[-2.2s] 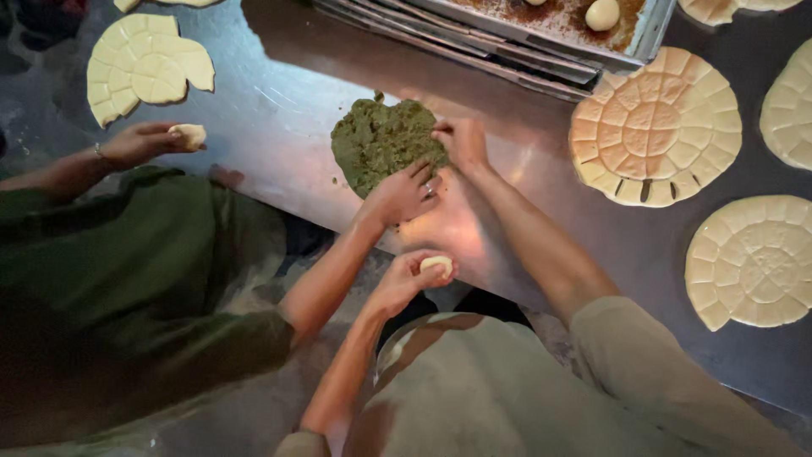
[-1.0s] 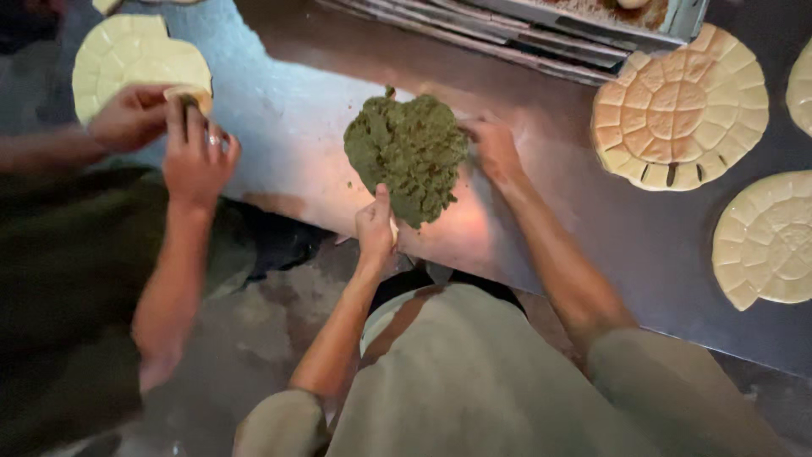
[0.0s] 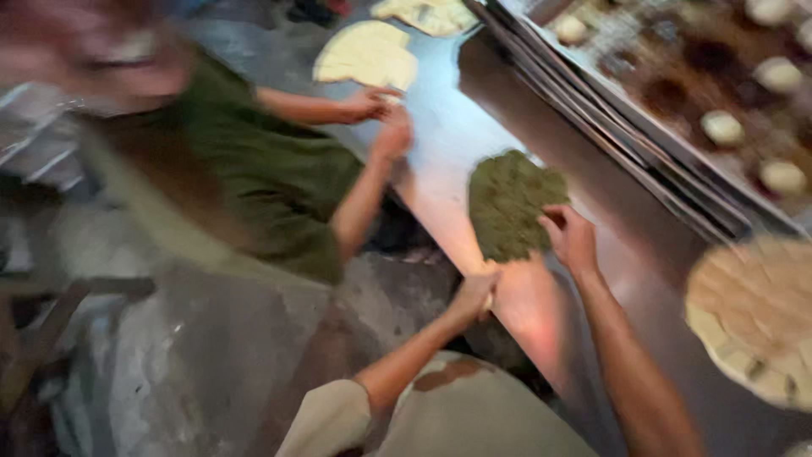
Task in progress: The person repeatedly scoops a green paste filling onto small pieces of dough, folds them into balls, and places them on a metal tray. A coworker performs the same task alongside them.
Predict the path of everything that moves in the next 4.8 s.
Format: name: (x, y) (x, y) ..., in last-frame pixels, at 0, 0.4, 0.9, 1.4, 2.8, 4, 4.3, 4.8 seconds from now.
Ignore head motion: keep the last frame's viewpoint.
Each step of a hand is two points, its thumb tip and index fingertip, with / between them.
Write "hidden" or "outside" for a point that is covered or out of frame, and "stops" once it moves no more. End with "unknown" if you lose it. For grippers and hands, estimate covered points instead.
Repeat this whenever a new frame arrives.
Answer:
small pale dough piece: (487, 302) (461, 268) (482, 229) (434, 279) (557, 279) (620, 337) (613, 351) (616, 344)
small lump of green paste: hidden hidden hidden hidden (571, 286) (616, 333) hidden hidden
left hand: (498, 269)/(496, 288) (472, 237)/(475, 261) (499, 198)/(501, 202) (442, 245)/(438, 269) (558, 289)/(560, 269) (606, 330)/(623, 322) (607, 345)/(614, 336) (603, 342)/(623, 334)
right hand: (543, 221)/(547, 212) (549, 212)/(543, 200) (553, 195)/(549, 195) (538, 200)/(546, 196) (578, 297)/(582, 285) (625, 351)/(637, 342) (619, 353)/(621, 345) (618, 354)/(617, 343)

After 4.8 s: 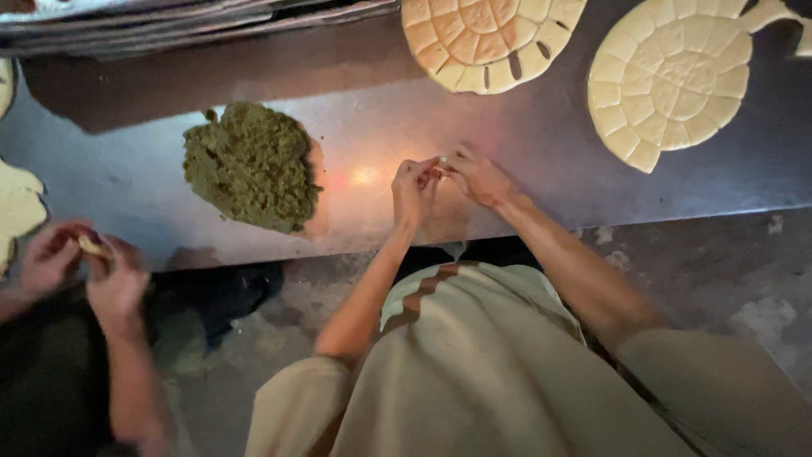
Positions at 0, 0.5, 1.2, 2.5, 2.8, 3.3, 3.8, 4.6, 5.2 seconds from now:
small pale dough piece: (441, 166) (447, 167) (440, 164) (433, 165) (481, 146) (494, 144) (516, 151) (520, 138) (523, 139)
left hand: (434, 174)/(436, 154) (438, 161)/(443, 147) (433, 159)/(433, 155) (433, 172)/(412, 138) (386, 198)/(384, 179) (346, 233)/(351, 219) (363, 221)/(367, 206) (384, 226)/(386, 212) (374, 217)/(379, 205)
right hand: (449, 172)/(441, 164) (450, 167)/(450, 156) (445, 170)/(441, 154) (439, 165)/(434, 155) (481, 144)/(481, 138) (512, 148)/(503, 139) (528, 159)/(518, 143) (529, 141)/(523, 132) (534, 146)/(527, 136)

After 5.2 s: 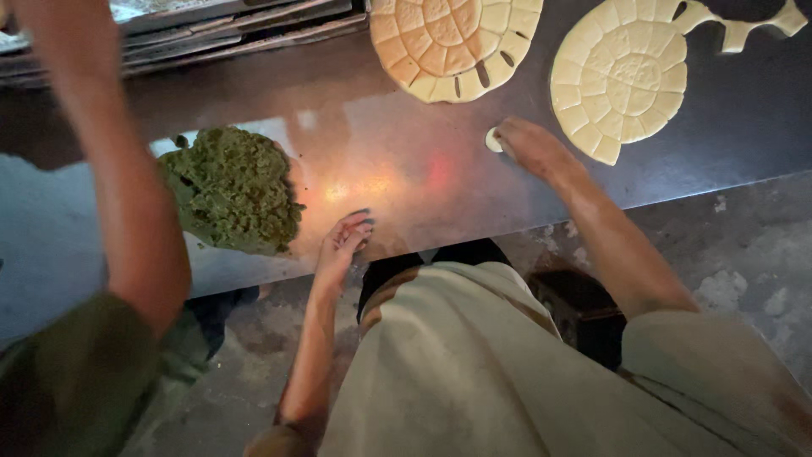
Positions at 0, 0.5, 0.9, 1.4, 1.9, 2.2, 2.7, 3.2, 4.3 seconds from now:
small pale dough piece: (496, 140) (489, 140) (486, 141) (449, 138) outside outside outside outside hidden
small pale dough piece: (789, 16) (789, 16) (789, 16) (789, 16) (789, 16) (789, 16) (789, 16) (720, 69) (346, 221)
left hand: (360, 230)/(363, 217) (415, 216)/(415, 200) (472, 177)/(486, 144) (401, 183)/(409, 165) (274, 228)/(276, 212) (306, 219)/(309, 204) (416, 153)/(422, 143) (428, 186)/(431, 178) (342, 216)/(345, 214)
right hand: (507, 145)/(499, 136) (463, 112)/(467, 93) (517, 102)/(521, 89) (442, 137)/(432, 119) (178, 2)/outside (428, 162)/(416, 151) (770, 55)/(789, 68) (692, 53)/(701, 45) (450, 139)/(447, 115)

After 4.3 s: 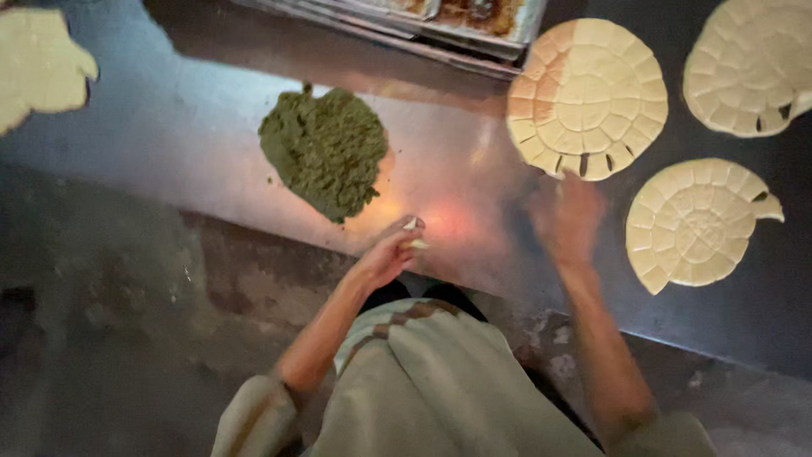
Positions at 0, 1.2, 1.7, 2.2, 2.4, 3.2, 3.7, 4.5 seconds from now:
small pale dough piece: (415, 236) (328, 224) (329, 249) (326, 235) (325, 228) (365, 216) (473, 219) (492, 214)
small lump of green paste: hidden hidden hidden (397, 177) (416, 178) (441, 197) (518, 221) (493, 217)
left hand: (413, 230)/(416, 230) (314, 198)/(343, 211) (317, 229)/(327, 230) (306, 206)/(328, 226) (319, 196)/(329, 224) (359, 177)/(362, 210) (477, 215)/(478, 205) (491, 225)/(492, 199)
right hand: (545, 214)/(555, 194) (430, 148)/(427, 139) (399, 186)/(397, 178) (407, 181)/(406, 176) (416, 182)/(420, 174) (444, 210)/(442, 195) (523, 230)/(520, 214) (501, 221)/(500, 205)

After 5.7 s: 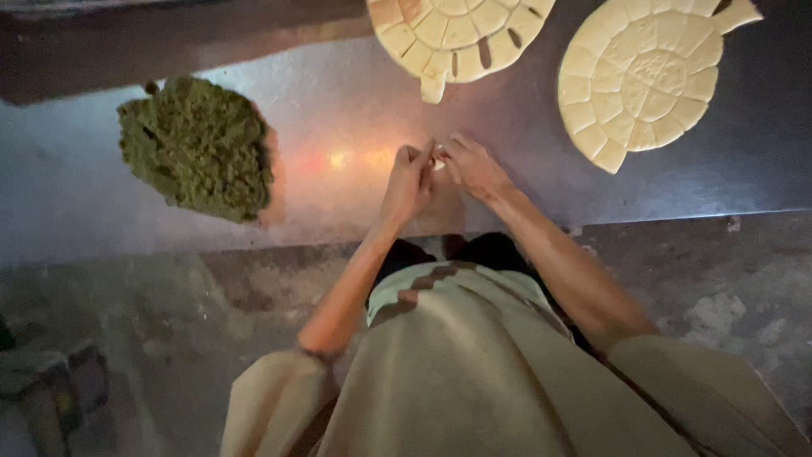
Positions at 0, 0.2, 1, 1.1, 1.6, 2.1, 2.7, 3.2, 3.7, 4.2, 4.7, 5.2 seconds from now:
small pale dough piece: (438, 159) (440, 156) (440, 158) (440, 154) (442, 154) (442, 161) (431, 154) (490, 141) (494, 140) (492, 130) (481, 126) (466, 130)
small pale dough piece: (433, 89) (433, 89) (433, 89) (433, 89) (433, 89) (433, 89) (433, 89) (437, 90) (343, 177) (344, 211) (323, 242) (319, 216)
left hand: (429, 167)/(434, 140) (430, 162)/(436, 139) (433, 169)/(438, 137) (428, 166)/(437, 140) (435, 160)/(438, 145) (432, 167)/(443, 145) (429, 160)/(422, 136) (448, 91)/(438, 72) (359, 176)/(346, 173) (353, 207)/(341, 206) (334, 236)/(323, 236) (336, 215)/(324, 212)
right hand: (445, 158)/(440, 151) (445, 150)/(444, 139) (450, 149)/(445, 130) (452, 159)/(444, 138) (447, 165)/(448, 143) (448, 167)/(448, 149) (440, 163)/(435, 149) (499, 152)/(493, 138) (497, 140)/(501, 136) (508, 137)/(495, 128) (486, 134)/(481, 129) (482, 137)/(468, 130)

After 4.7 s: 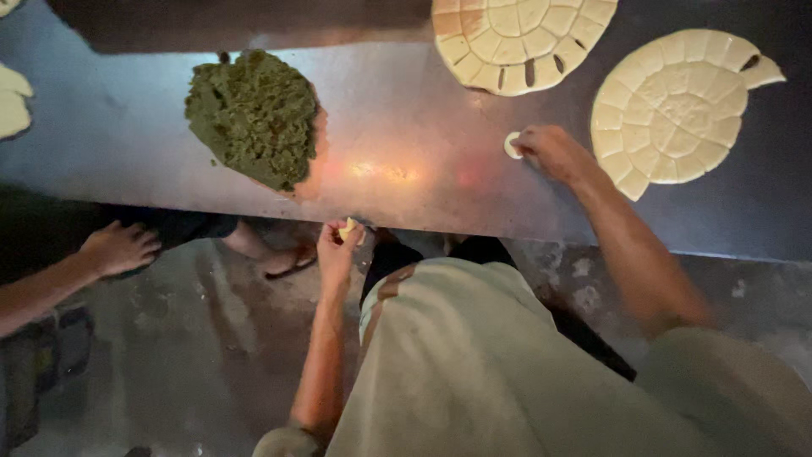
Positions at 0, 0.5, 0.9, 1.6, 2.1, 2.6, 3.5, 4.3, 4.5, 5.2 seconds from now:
small pale dough piece: (515, 145) (502, 145) (510, 139) (499, 140) (495, 154) (489, 150) (483, 150) (476, 153) (473, 153) hidden
small pale dough piece: (349, 230) (349, 201) (340, 194) (360, 206) (343, 200) (348, 205) (373, 198) (392, 221) (383, 226) (317, 246)
left hand: (359, 226)/(349, 225) (367, 206)/(356, 201) (356, 200)/(344, 195) (372, 210)/(361, 205) (359, 204)/(348, 200) (361, 208)/(349, 205) (384, 204)/(373, 198) (394, 221)/(384, 210) (375, 226)/(381, 210) (305, 228)/(330, 228)
right hand: (519, 153)/(515, 148) (516, 154)/(503, 146) (522, 153)/(513, 141) (506, 146)/(502, 143) (510, 164)/(497, 156) (496, 132)/(486, 119) (492, 164)/(484, 153) (452, 120)/(449, 100) (477, 154)/(470, 139) outside

